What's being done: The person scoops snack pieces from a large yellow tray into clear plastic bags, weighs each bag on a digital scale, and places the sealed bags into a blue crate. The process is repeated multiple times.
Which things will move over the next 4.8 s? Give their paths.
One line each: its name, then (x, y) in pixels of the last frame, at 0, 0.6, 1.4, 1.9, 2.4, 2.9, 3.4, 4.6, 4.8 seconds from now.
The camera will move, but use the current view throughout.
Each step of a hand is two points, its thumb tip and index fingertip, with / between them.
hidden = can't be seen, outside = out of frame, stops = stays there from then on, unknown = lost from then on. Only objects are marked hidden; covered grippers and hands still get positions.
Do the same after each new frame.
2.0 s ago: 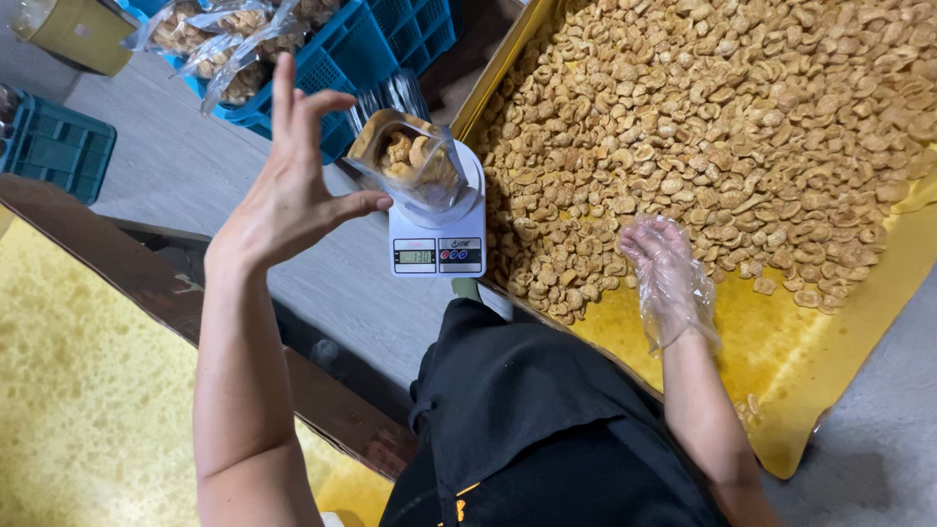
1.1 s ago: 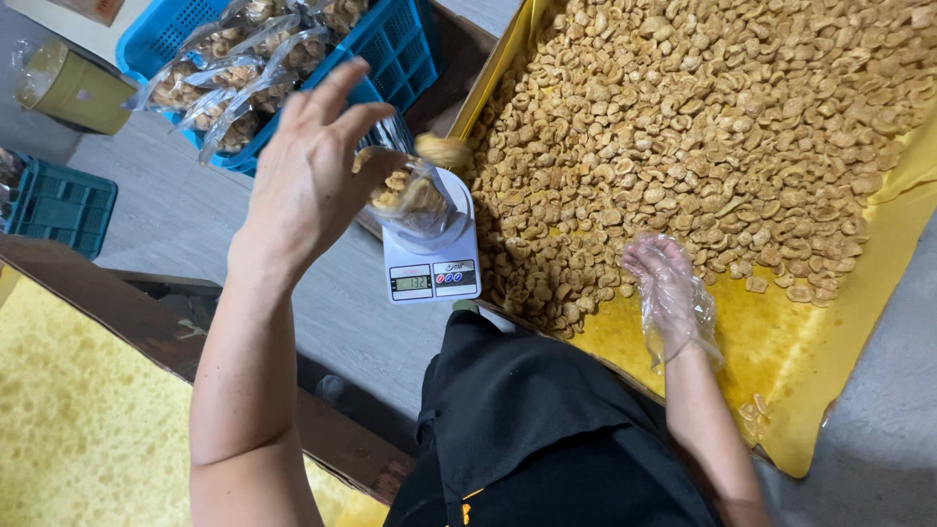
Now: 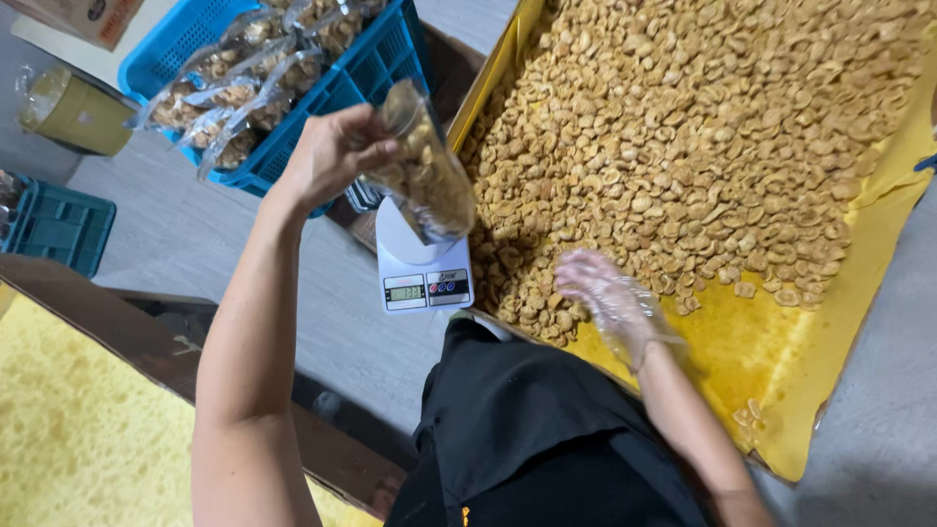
clear zip pouch of snacks: (422, 164) (526, 146) (529, 143) (568, 289) (562, 318) (553, 312) (546, 309) outside outside
left hand: (396, 149)/(387, 147) (489, 105)/(507, 101) (502, 87)/(490, 83) (567, 215)/(554, 205) (557, 245)/(556, 229) (580, 224)/(578, 218) (503, 251)/(502, 236) outside outside
right hand: (566, 273)/(565, 258) (588, 229)/(595, 244) (573, 241)/(551, 214) (646, 245)/(606, 190) (631, 266)/(593, 219) (593, 233)/(577, 224) (585, 229)/(567, 224) (516, 147)/(518, 155) (542, 170)/(544, 182)

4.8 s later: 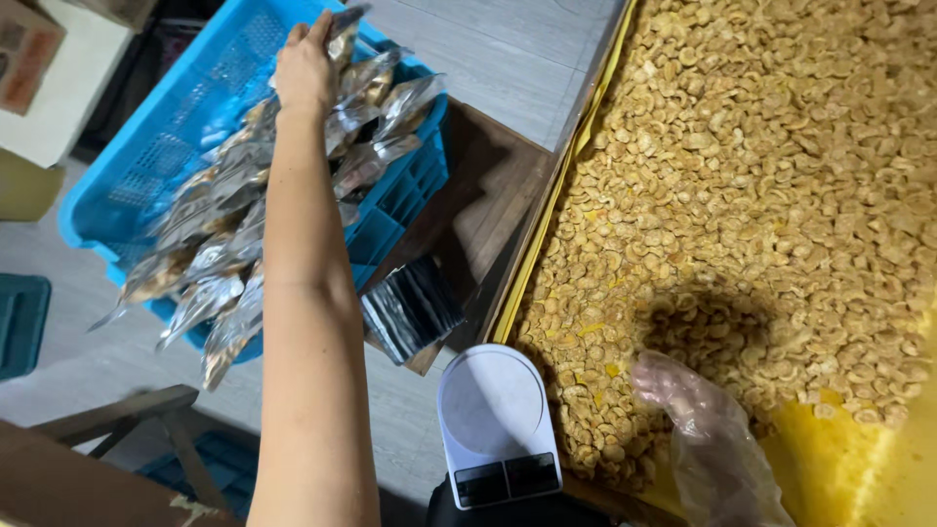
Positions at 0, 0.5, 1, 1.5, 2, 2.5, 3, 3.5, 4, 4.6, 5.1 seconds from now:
clear zip pouch of snacks: (340, 41) (322, 61) stops
clear silver-backed zip pouch: hidden hidden hidden (368, 336) (647, 396) (691, 352) (720, 376) (725, 431) (703, 411) (731, 427) (757, 448)
left hand: (334, 33)/outside (349, 177)/(354, 203) (375, 306)/(365, 298) (370, 336)/(377, 332) (727, 440)/(703, 437) (708, 398)/(709, 388) (661, 406)/(699, 361) (635, 391)/(613, 352) (630, 346)/(618, 346) (609, 346)/(609, 355) (726, 469)/(731, 447)
right hand: (661, 370)/(646, 359) (626, 350)/(612, 340) (620, 378)/(606, 360) (700, 405)/(679, 383) (743, 433)/(721, 439) (729, 402)/(712, 408) (737, 400)/(715, 408) (813, 483)/(793, 476) (793, 481)/(783, 492) (852, 513)/(830, 494) (760, 470)/(757, 429)

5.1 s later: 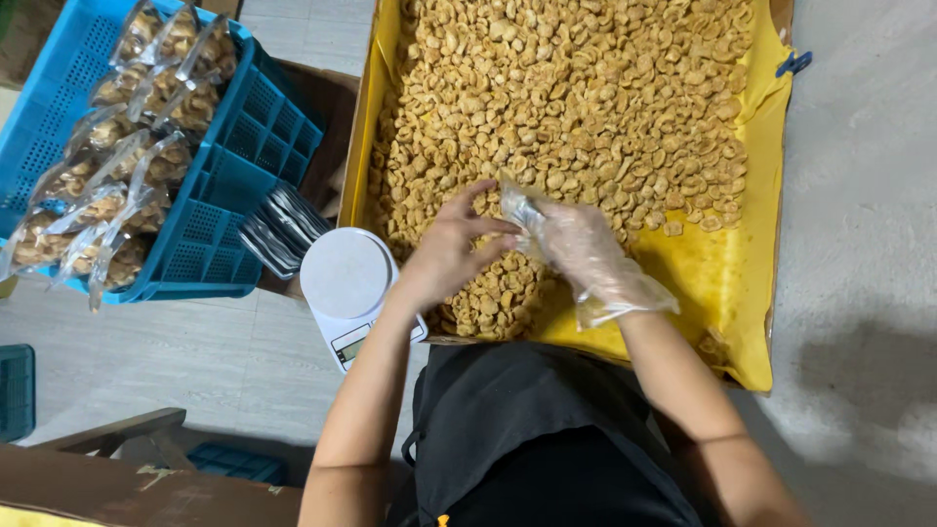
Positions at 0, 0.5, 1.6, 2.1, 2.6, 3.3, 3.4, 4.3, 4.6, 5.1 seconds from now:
clear silver-backed zip pouch: (523, 217) (403, 199) (425, 228) (466, 226) (542, 202) (507, 202) (498, 200) (472, 212) (522, 210) (541, 204)
handful of golden snack pieces: hidden hidden hidden (549, 237) (574, 186) hidden hidden hidden hidden hidden
handful of golden snack pieces: hidden hidden hidden hidden hidden hidden hidden (561, 299) (608, 193) (583, 182)
left hand: (500, 239)/(501, 221) (374, 226)/(387, 175) (404, 247)/(417, 202) (451, 244)/(453, 201) (555, 231)/(529, 177) (492, 214)/(493, 174) (482, 214)/(483, 175) (464, 238)/(459, 181) (522, 235)/(518, 186) (549, 229)/(538, 175)
right hand: (525, 231)/(523, 203) (443, 300)/(428, 256) (526, 310)/(509, 276) (558, 227)/(557, 203) (611, 155)/(608, 139) (570, 280)/(616, 260) (539, 309)/(579, 276) (558, 290)/(558, 272) (644, 179)/(619, 155) (634, 146)/(594, 123)

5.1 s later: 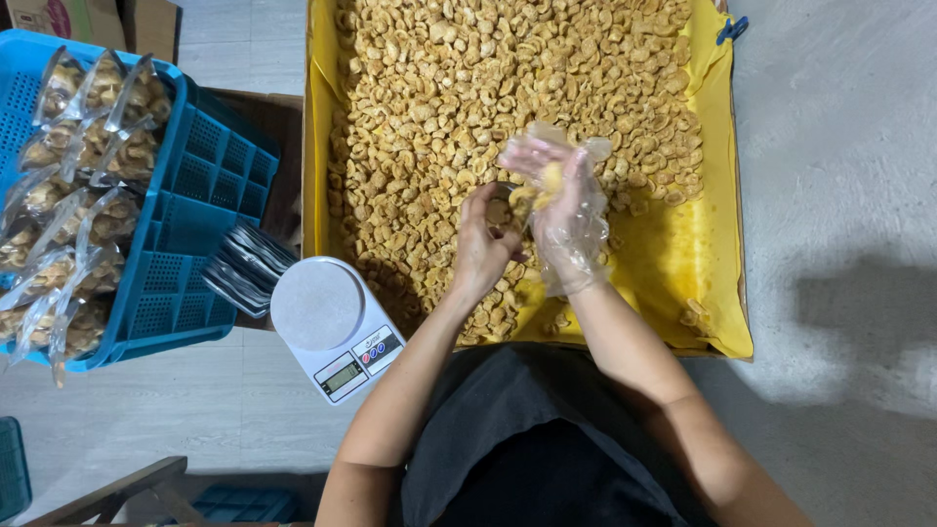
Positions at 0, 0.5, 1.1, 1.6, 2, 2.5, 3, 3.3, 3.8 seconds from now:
clear silver-backed zip pouch: (502, 214) (433, 223) (395, 247) (412, 242) (476, 228) (489, 214) (464, 211) (461, 216) (465, 228)
handful of golden snack pieces: hidden hidden hidden hidden (512, 188) (493, 199) hidden hidden hidden
left hand: (514, 238)/(495, 185) (423, 248)/(425, 203) (379, 270)/(377, 221) (397, 269)/(396, 215) (482, 251)/(470, 203) (487, 234)/(477, 188) (454, 220)/(450, 177) (450, 236)/(449, 193) (446, 255)/(448, 206)
right hand: (579, 151)/(538, 132) (499, 268)/(498, 260) (489, 317)/(466, 290) (483, 299)/(475, 280) (534, 179)/(535, 156) (523, 157)/(525, 136) (485, 162)/(494, 129) (538, 184)/(564, 164) (497, 301)/(506, 272)

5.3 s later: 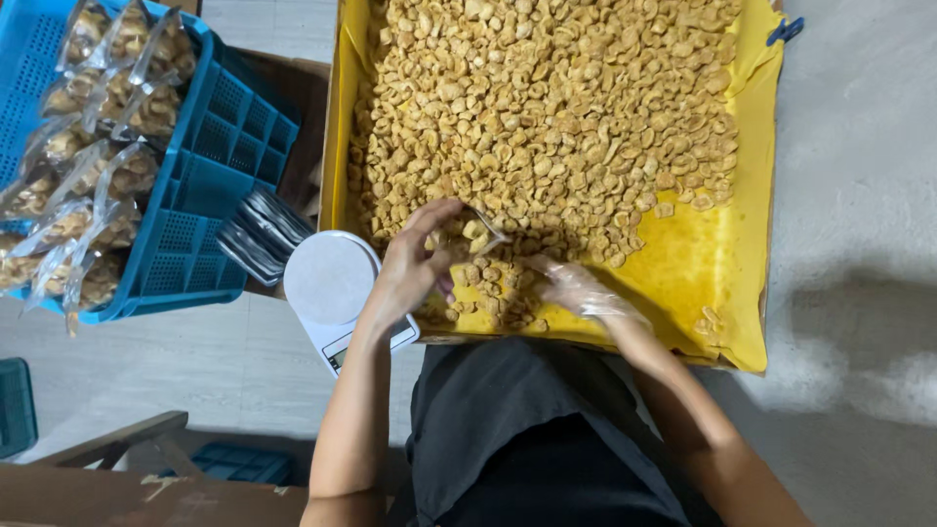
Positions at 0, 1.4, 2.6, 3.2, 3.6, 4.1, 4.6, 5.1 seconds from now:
clear silver-backed zip pouch: (468, 236) (409, 254) (279, 289) (370, 153) (466, 128) (481, 142) (459, 183) (454, 188)
left hand: (446, 255)/(459, 207) (384, 272)/(395, 229) (261, 336)/(211, 281) (291, 113)/(278, 133) (436, 119)/(414, 127) (456, 80)/(465, 82) (430, 207)/(487, 121) (411, 147)/(431, 144)
right hand: (538, 290)/(529, 263) (532, 231)/(524, 212) (503, 255)/(496, 238) (485, 208)/(458, 187) (530, 192)/(511, 182) (529, 207)/(487, 181) (510, 215)/(480, 201) (509, 216)/(483, 211)

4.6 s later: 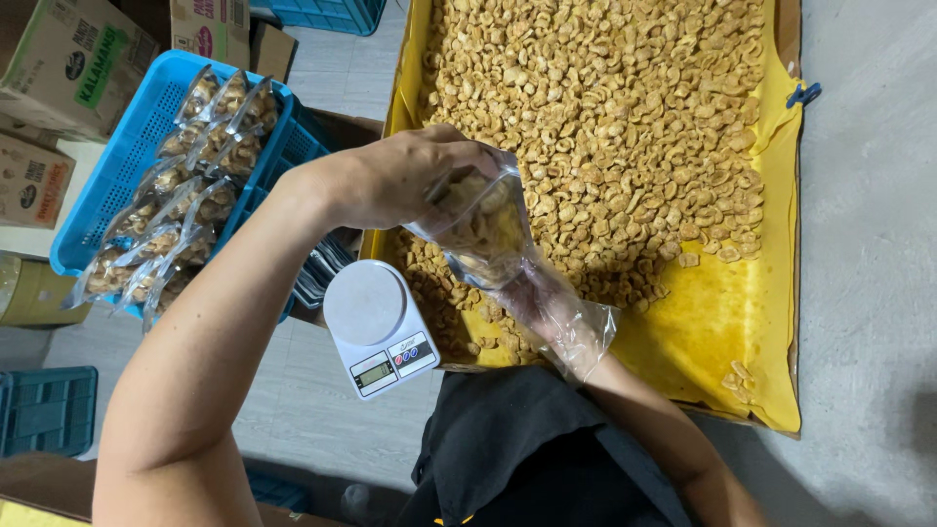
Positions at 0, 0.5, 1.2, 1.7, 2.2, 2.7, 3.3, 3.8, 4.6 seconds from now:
clear silver-backed zip pouch: (479, 220) (475, 224) (472, 227) (477, 227) (484, 294) (489, 318) (494, 330) (492, 323) (483, 330)
left hand: (450, 236)/(503, 169) (439, 187)/(456, 186) (446, 197)/(471, 164) (463, 197)/(475, 183) (461, 246)/(455, 241) (481, 281)/(482, 248) (473, 290)/(463, 280) (476, 260)/(484, 211) (437, 294)/(423, 283)
right hand: (529, 254)/(504, 241) (530, 256)/(507, 251) (526, 264)/(506, 253) (529, 259)/(497, 250) (581, 242)/(546, 240) (587, 253)/(552, 219) (504, 263)/(497, 254) (526, 257)/(514, 247) (526, 265)/(512, 260)

